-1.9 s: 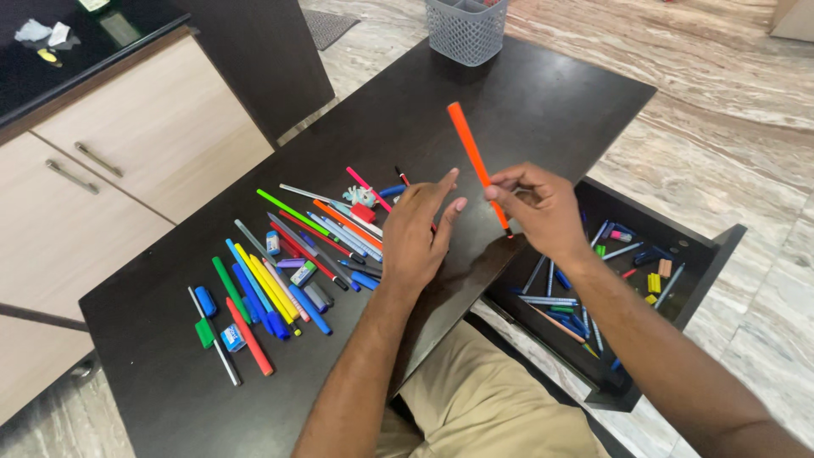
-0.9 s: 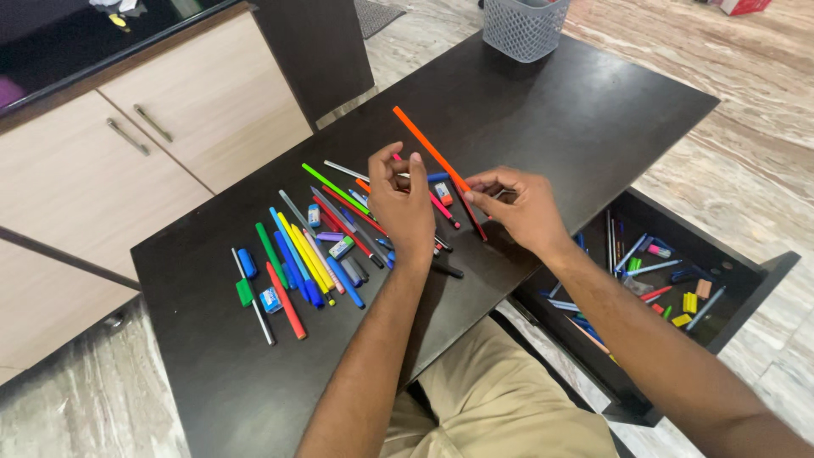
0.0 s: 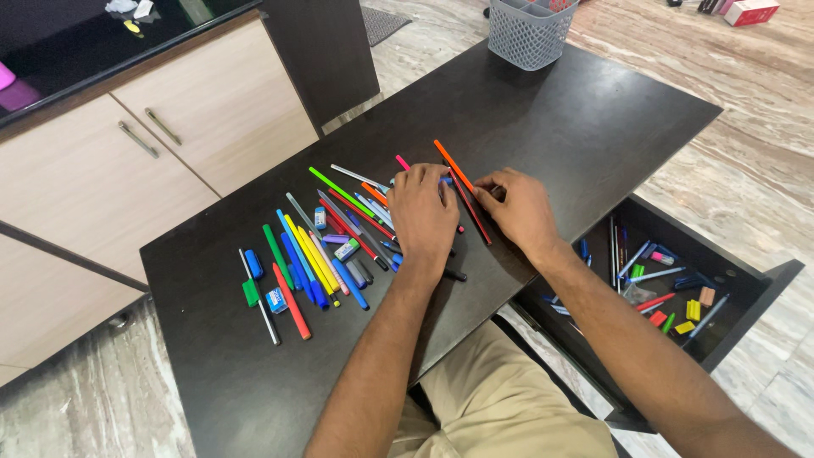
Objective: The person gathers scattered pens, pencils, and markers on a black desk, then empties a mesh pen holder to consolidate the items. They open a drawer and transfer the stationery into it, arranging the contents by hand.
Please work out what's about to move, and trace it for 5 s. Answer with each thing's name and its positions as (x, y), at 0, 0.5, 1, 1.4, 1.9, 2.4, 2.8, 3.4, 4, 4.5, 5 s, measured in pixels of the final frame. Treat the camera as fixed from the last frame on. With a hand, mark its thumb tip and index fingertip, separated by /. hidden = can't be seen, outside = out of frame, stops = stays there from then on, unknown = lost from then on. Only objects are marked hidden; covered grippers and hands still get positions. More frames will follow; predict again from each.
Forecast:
light blue pen: (606, 268) (606, 268) (606, 268) (606, 268) (606, 268) (606, 268) (684, 216) (593, 129) (507, 128) (495, 150) (473, 165)
left hand: (444, 184)/(444, 170) (460, 184)/(455, 175) (511, 178)/(509, 169) (585, 201)/(588, 182) (560, 198)/(566, 176) (560, 200)/(568, 180) (583, 198)/(580, 187) (570, 191)/(564, 161) (526, 169)/(515, 157) (489, 190)/(481, 174) (486, 216)/(477, 187)
right hand: (477, 191)/(478, 183) (491, 179)/(492, 174) (539, 181)/(544, 179) (565, 174)/(557, 165) (593, 267)/(598, 264) (582, 278)/(588, 281) (683, 227)/(678, 234) (579, 156)/(570, 158) (514, 134)/(513, 113) (490, 155)/(490, 144) (474, 174)/(469, 158)

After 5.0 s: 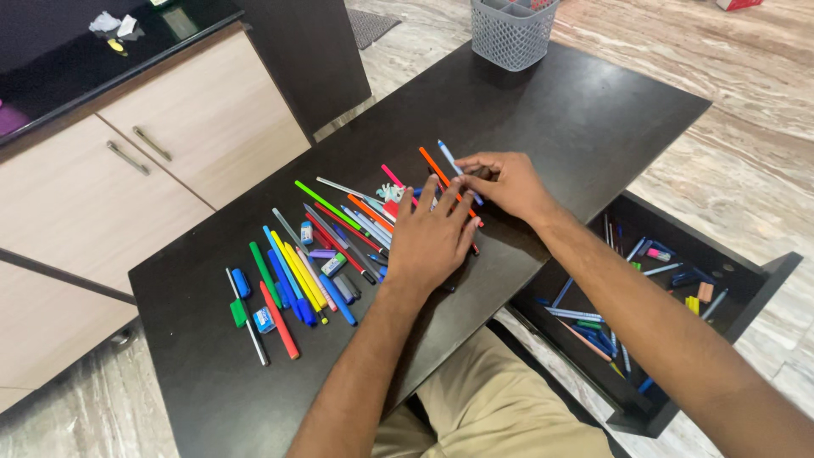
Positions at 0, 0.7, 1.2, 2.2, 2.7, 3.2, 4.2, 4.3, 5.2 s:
light blue pen: (459, 172) (446, 182) stops
silver-grey pencil: (628, 252) (628, 252) (628, 252) (628, 252) (628, 252) (628, 252) (637, 236) (650, 227) (536, 100)
silver and black striped pencil: (623, 249) (623, 249) (623, 249) (623, 249) (623, 249) (623, 249) (633, 235) (645, 227) (532, 96)
left hand: (476, 222)/(465, 193) (473, 226)/(460, 209) (473, 224)/(460, 211) (552, 223)/(568, 183) (583, 223)/(597, 175) (575, 214)/(582, 174) (569, 207)/(576, 171) (570, 207)/(575, 171) (541, 167)/(531, 167)
right hand: (463, 179)/(457, 162) (459, 187)/(452, 181) (460, 190)/(452, 184) (549, 164)/(547, 153) (625, 144)/(616, 142) (611, 245)/(624, 244) (627, 248)/(633, 254) (640, 241)/(637, 246) (537, 124)/(528, 122)

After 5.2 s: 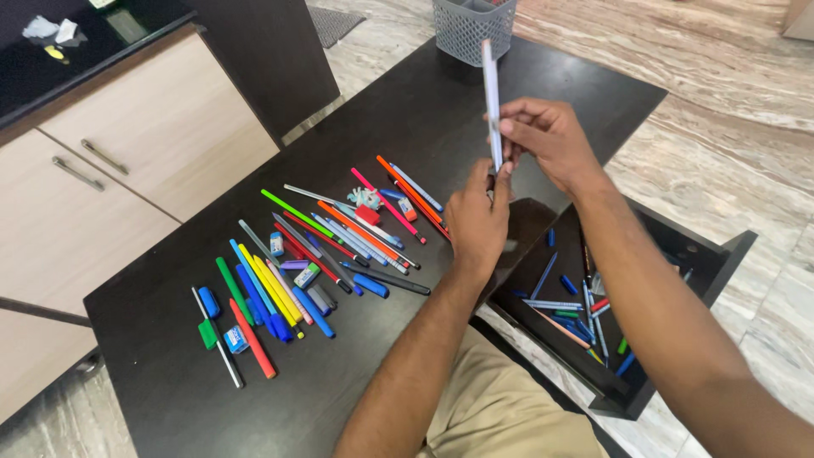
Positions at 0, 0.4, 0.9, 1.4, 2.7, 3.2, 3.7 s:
silver-grey pencil: (495, 108) (449, 84) (387, 134) (388, 192) hidden hidden hidden
silver and black striped pencil: (490, 106) (405, 115) (362, 123) (293, 175) (366, 191) (382, 174) (392, 196)
left hand: (509, 168)/(499, 168) (465, 160)/(464, 164) (432, 159)/(384, 124) (364, 204)/(313, 172) (414, 217)/(371, 172) (413, 211)/(367, 171) (383, 206)/(348, 172)
right hand: (502, 125)/(493, 124) (454, 65)/(446, 57) (405, 128)/(397, 111) (388, 168)/(381, 158) (397, 150)/(377, 137) (390, 146)/(381, 117) (391, 170)/(386, 159)

